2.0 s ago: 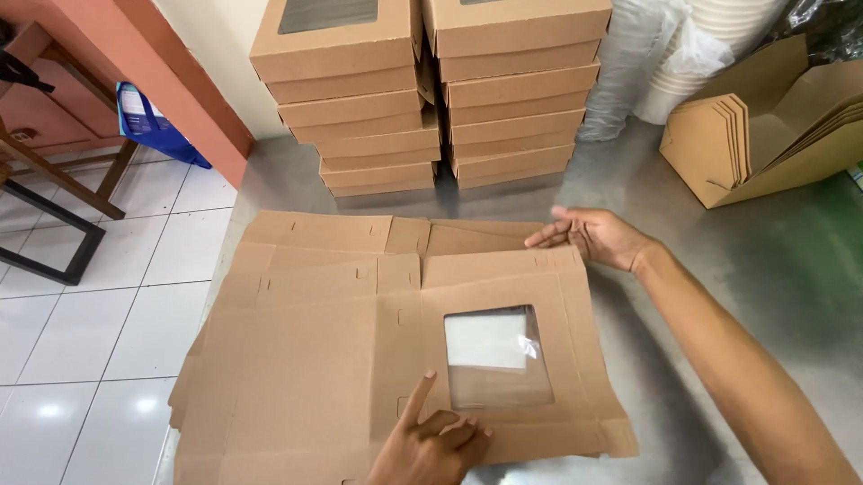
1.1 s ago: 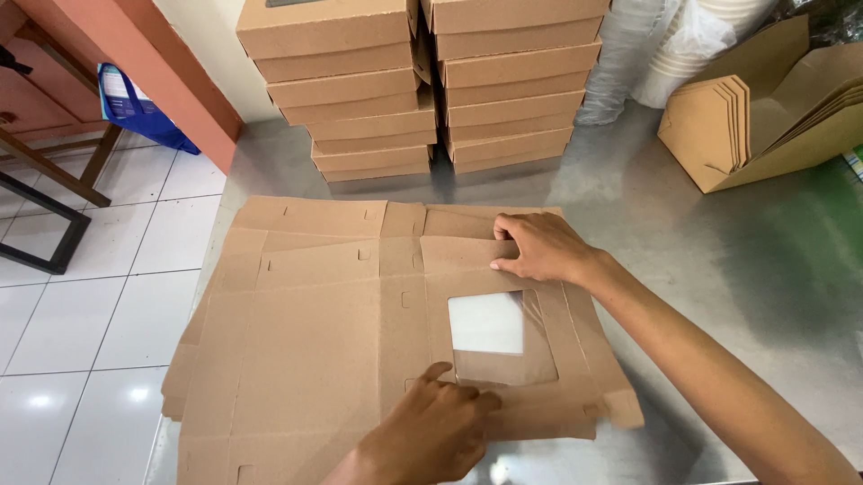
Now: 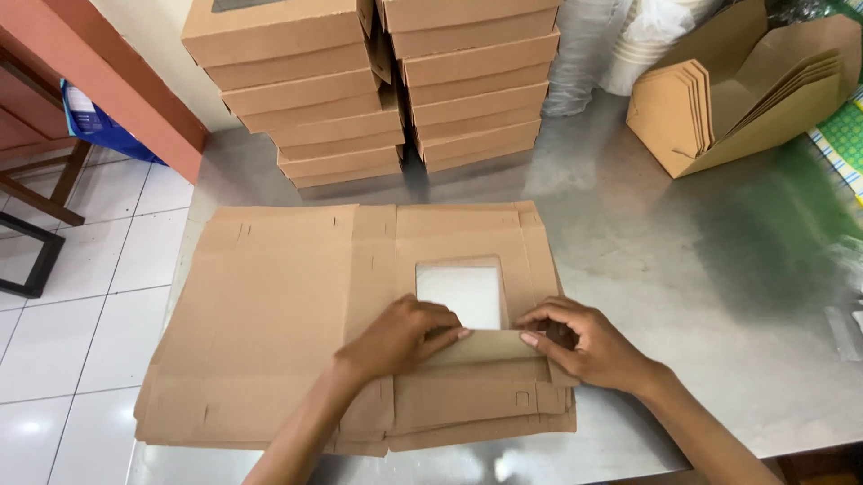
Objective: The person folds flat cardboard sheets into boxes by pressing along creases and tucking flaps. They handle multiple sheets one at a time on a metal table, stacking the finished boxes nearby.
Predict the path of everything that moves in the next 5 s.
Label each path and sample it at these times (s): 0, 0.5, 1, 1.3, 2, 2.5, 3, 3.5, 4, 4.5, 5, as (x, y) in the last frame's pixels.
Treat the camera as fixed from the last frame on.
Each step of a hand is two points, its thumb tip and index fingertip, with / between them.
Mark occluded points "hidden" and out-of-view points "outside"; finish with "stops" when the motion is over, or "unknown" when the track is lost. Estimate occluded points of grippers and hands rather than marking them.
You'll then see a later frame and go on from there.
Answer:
left hand: (462, 333)/(463, 339) (452, 330)/(465, 331) (441, 329)/(440, 289) (439, 328)/(440, 277) (439, 330)/(438, 267) (443, 330)/(442, 270) (445, 329)/(443, 270) (445, 330)/(446, 271) (442, 329)/(443, 267) (434, 326)/(426, 248) (451, 372)/(465, 356)
right hand: (527, 339)/(516, 330) (522, 344)/(518, 317) (494, 354)/(498, 305) (441, 352)/(449, 291) (460, 346)/(478, 282) (491, 351)/(514, 288) (525, 350)/(544, 292) (519, 348)/(538, 285) (459, 348)/(472, 279) (406, 348)/(417, 272) (514, 235)/(506, 216)

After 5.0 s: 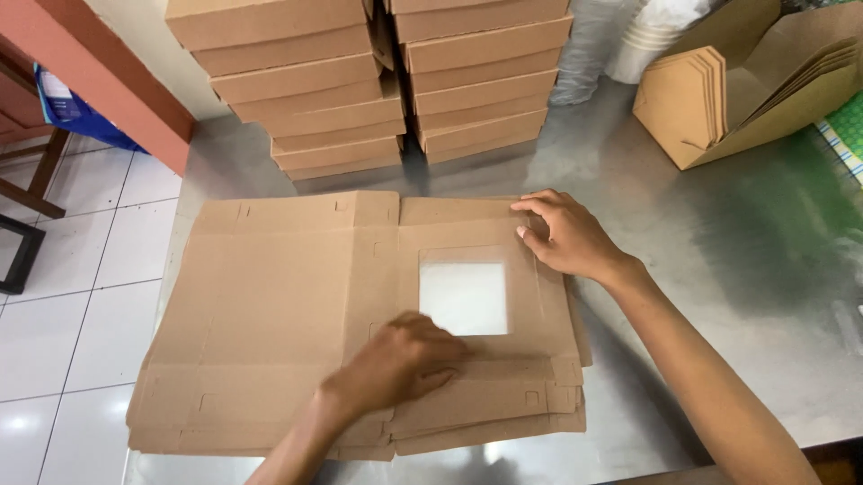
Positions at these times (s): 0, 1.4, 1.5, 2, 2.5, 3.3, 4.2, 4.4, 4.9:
flat brown cardboard box sheet with clear window: (361, 291) (366, 323) (353, 338) (345, 340) (344, 349) (364, 323) (365, 331) stops
left hand: (461, 374)/(475, 358) (472, 280)/(480, 246) (481, 293)/(479, 266) (475, 315)/(479, 278) (467, 325)/(481, 277) (515, 310)/(497, 258) (524, 333)/(506, 273) stops
right hand: (522, 231)/(513, 210) (511, 259)/(522, 249) (516, 277)/(525, 262) (499, 311)/(512, 285) (500, 309)/(507, 287) (506, 280)/(512, 268) (524, 269)/(545, 243) (512, 269)/(533, 227) (472, 267)/(491, 222)

